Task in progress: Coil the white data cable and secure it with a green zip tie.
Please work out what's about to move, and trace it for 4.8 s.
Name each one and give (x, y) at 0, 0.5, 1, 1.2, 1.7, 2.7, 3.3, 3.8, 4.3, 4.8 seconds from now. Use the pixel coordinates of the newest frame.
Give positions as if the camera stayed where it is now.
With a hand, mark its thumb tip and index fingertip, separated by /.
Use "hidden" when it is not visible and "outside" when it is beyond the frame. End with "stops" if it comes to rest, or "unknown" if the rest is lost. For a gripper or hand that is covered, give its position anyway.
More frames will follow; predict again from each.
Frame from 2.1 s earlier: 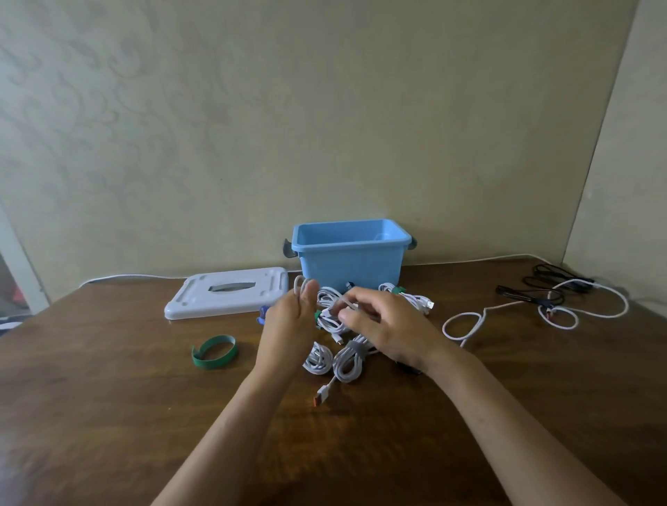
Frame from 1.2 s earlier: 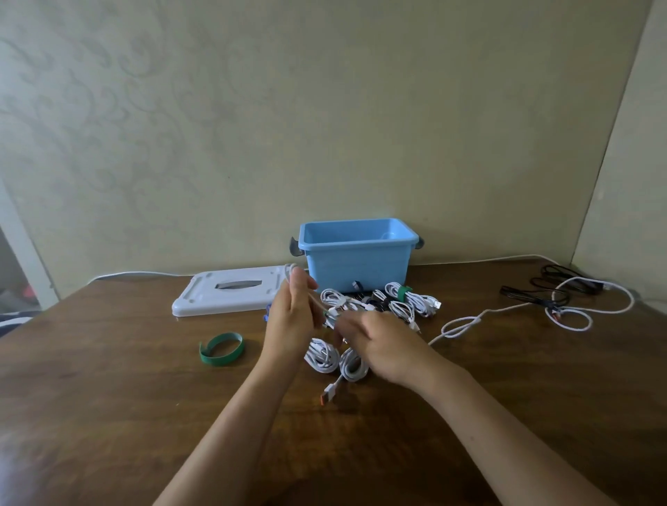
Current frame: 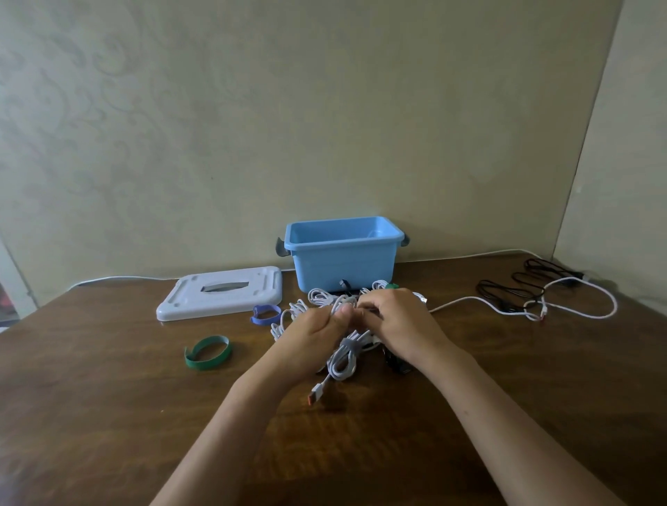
white data cable: (342, 306) (319, 299) (306, 290) (314, 290) (289, 293) (313, 286) (358, 304) (305, 291) (298, 293) (293, 276)
left hand: (348, 301)/(354, 337) (329, 286)/(333, 310) (316, 281)/(316, 305) (318, 282)/(331, 307) (264, 262)/(298, 284) (307, 259)/(330, 299) (368, 303)/(361, 338) (312, 284)/(311, 314) (303, 265)/(318, 294) (288, 259)/(318, 280)
right hand: (338, 308)/(360, 327) (344, 286)/(356, 324) (358, 272)/(362, 308) (333, 290)/(334, 320) (312, 320)/(313, 329) (374, 273)/(377, 296) (367, 273)/(362, 286) (335, 296)/(334, 316) (317, 318)/(321, 322) (311, 332)/(323, 352)

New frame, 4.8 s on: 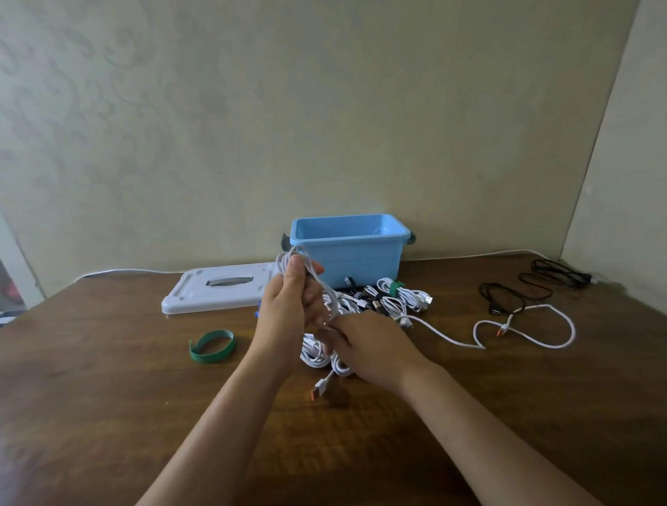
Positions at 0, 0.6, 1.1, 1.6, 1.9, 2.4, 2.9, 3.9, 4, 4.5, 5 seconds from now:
white data cable: (299, 271) (344, 292) (342, 299) (316, 286) (324, 289) (292, 271) (288, 266) (328, 296) (327, 294) (321, 290) (326, 293)
left hand: (295, 254)/(324, 276) (358, 290)/(350, 314) (357, 294)/(345, 324) (327, 274)/(334, 304) (338, 276)/(354, 294) (301, 256)/(319, 275) (295, 249)/(316, 282) (346, 287)/(340, 313) (342, 286)/(339, 314) (339, 284)/(332, 315) (347, 291)/(339, 309)
right hand: (316, 328)/(328, 348) (361, 281)/(364, 290) (363, 287)/(364, 284) (343, 284)/(337, 305) (327, 300)/(316, 306) (307, 339)/(310, 360) (341, 319)/(360, 342) (350, 288)/(357, 313) (348, 290)/(358, 317) (348, 288)/(360, 315) (359, 282)/(371, 309)

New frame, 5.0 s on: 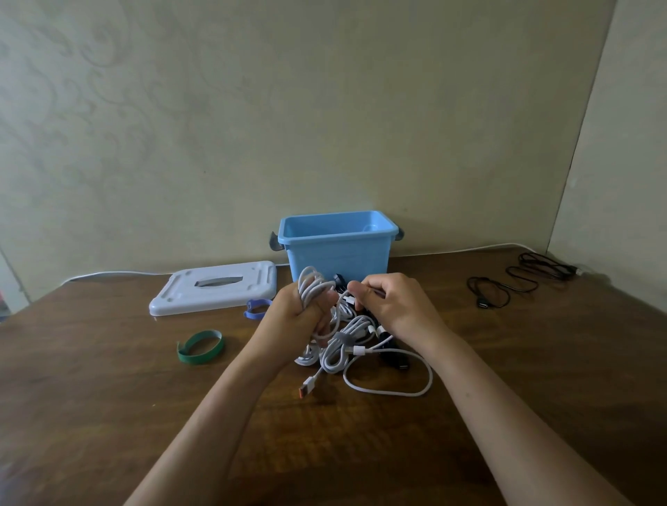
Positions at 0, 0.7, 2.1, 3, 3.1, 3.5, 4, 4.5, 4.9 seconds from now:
white data cable: (313, 291) (285, 279) (305, 289) (284, 278) (282, 279) (273, 280) (288, 279) (271, 269) (261, 264)
left hand: (333, 288)/(325, 306) (305, 264)/(309, 302) (330, 271)/(324, 307) (294, 257)/(301, 296) (295, 255)/(295, 299) (288, 257)/(289, 296) (304, 264)/(305, 285) (292, 244)/(290, 288) (280, 237)/(283, 276)
right hand: (346, 279)/(358, 305) (323, 306)/(337, 330) (313, 296)/(306, 296) (296, 321)/(286, 325) (292, 321)/(286, 326) (292, 341)/(286, 346) (294, 325)/(301, 349) (294, 341)/(308, 361) (307, 335)/(335, 362)

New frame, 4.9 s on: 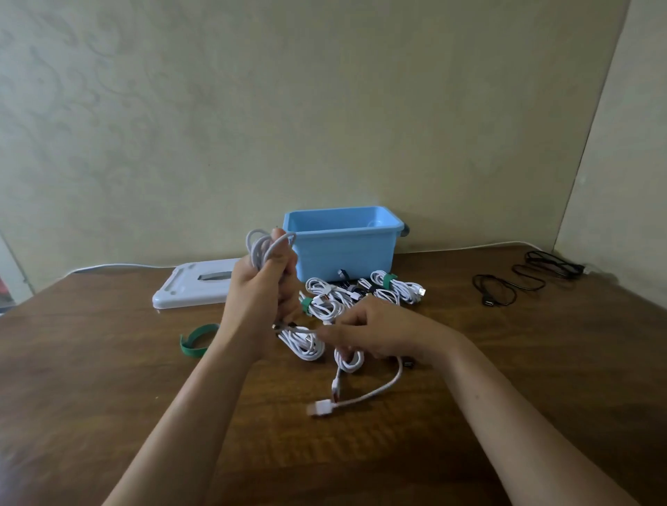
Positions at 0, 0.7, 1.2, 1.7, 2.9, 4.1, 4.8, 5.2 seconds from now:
white data cable: (267, 257) (332, 294) (318, 289) (309, 310) (281, 267) (332, 309) (336, 295) (189, 297)
left hand: (287, 229)/(288, 270) (355, 287)/(356, 311) (334, 280)/(329, 308) (334, 266)/(345, 295) (304, 248)/(312, 280) (343, 311)/(349, 312) (328, 302)/(327, 297) (200, 290)/(199, 324)
right hand: (313, 330)/(340, 358) (338, 303)/(370, 311) (351, 264)/(355, 289) (316, 292)/(307, 277) (316, 337)/(318, 344) (324, 282)/(335, 293) (339, 271)/(344, 294) (271, 314)/(269, 309)

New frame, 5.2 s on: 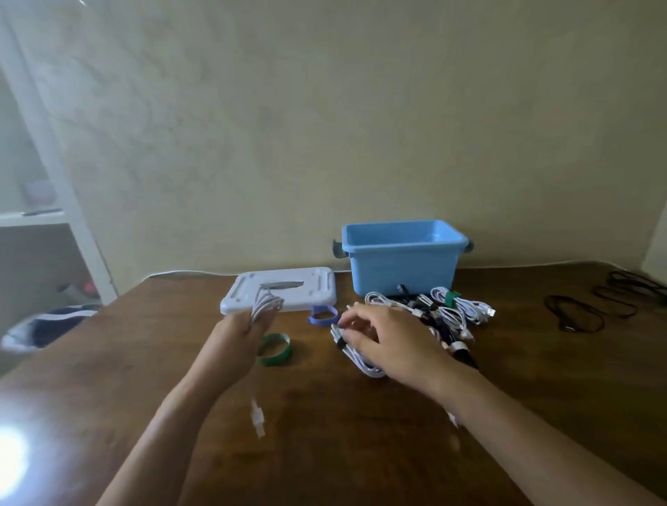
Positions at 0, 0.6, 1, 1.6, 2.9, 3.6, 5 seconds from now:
white data cable: (264, 308) (229, 316) (255, 307) (406, 298) (397, 299) (413, 303) (427, 304)
green cable tie strap: (274, 349) (256, 354) (312, 304) (409, 287) (397, 312) (409, 317) (420, 318)
left hand: (274, 301)/(272, 334) (236, 312)/(235, 339) (266, 303)/(259, 335) (411, 306)/(414, 326) (389, 288)/(394, 323) (401, 285)/(401, 323) (415, 284)/(409, 301)
right hand: (341, 329)/(338, 323) (262, 358)/(270, 348) (327, 313)/(312, 308) (415, 295)/(412, 306) (402, 318)/(394, 326) (412, 315)/(400, 306) (433, 318)/(413, 312)

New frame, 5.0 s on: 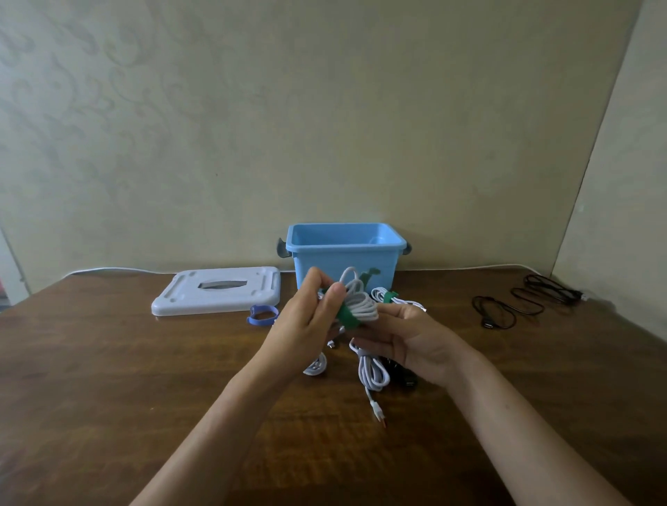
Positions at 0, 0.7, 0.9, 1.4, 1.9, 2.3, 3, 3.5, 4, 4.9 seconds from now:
white data cable: (356, 303) (372, 358) (373, 360) (368, 360) (330, 343) (335, 339) (341, 335) (346, 330) stops
green cable tie strap: (348, 316) (368, 334) (370, 334) (366, 320) (336, 310) (339, 312) (357, 318) (353, 311) (347, 321) (342, 339)
left hand: (343, 283)/(338, 300) (375, 332)/(364, 352) (373, 331)/(368, 345) (372, 336)/(366, 328) (336, 318)/(346, 320) (333, 311)/(335, 322) (343, 314)/(345, 333) (337, 310)/(335, 324) (337, 312)/(337, 315) (337, 329)/(343, 324)
right hand: (362, 316)/(345, 311) (364, 318)/(364, 294) (364, 314)/(364, 307) (356, 303)/(357, 298) (337, 329)/(338, 294) (330, 345)/(333, 319) (334, 339)/(337, 320) (333, 339)/(345, 310) (334, 341)/(342, 317) (335, 335)/(344, 330)

